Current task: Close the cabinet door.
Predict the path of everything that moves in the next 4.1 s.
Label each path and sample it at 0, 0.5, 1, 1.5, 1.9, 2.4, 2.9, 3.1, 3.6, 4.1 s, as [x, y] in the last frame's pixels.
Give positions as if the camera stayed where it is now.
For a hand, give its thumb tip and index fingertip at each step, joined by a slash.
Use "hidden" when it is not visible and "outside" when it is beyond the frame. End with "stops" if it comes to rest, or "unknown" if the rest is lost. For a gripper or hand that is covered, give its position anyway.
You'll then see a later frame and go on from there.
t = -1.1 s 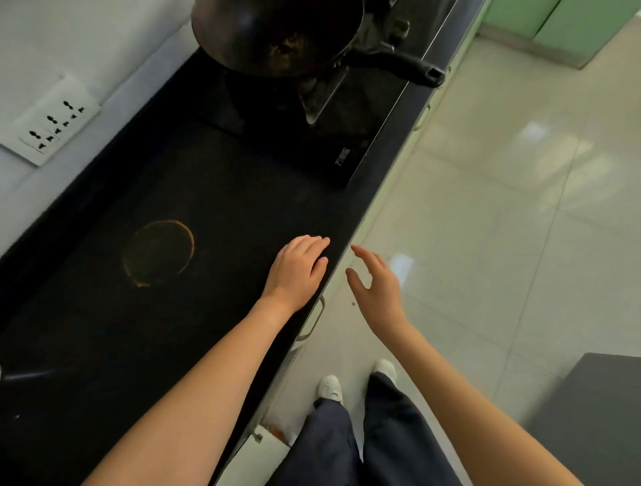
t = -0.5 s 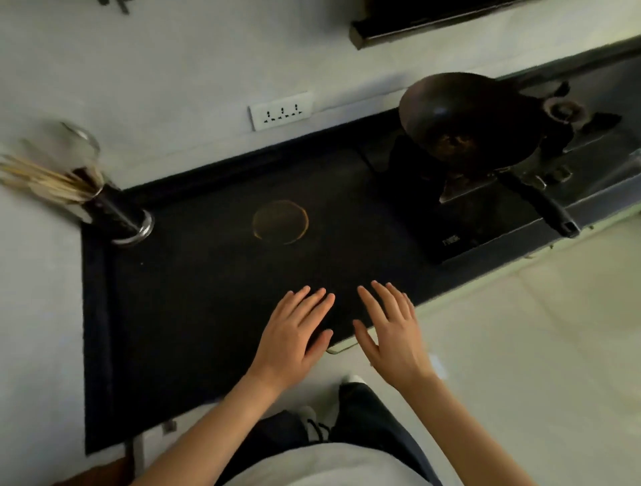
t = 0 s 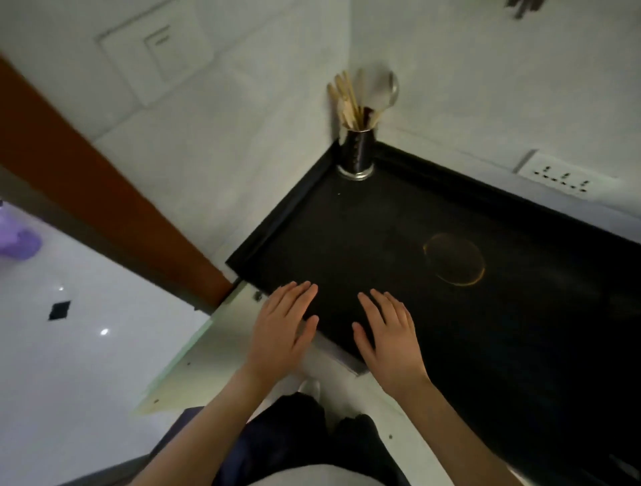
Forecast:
light green cabinet door: [205, 356] [205, 356] [207, 343] [235, 348] [267, 356] [289, 343] [298, 334] stops
left hand: [314, 314]/[313, 289] [205, 336]/[196, 322] [188, 357]/[180, 348] [219, 378]/[216, 370] [275, 383]/[265, 367] [313, 374]/[295, 352] [328, 360]/[307, 343] [334, 354]/[313, 336] [337, 344]/[316, 330] [338, 341]/[319, 328]
right hand: [356, 322]/[360, 290] [284, 315]/[282, 295] [288, 319]/[282, 300] [297, 317]/[287, 301] [335, 339]/[326, 319] [339, 339]/[329, 319] stops

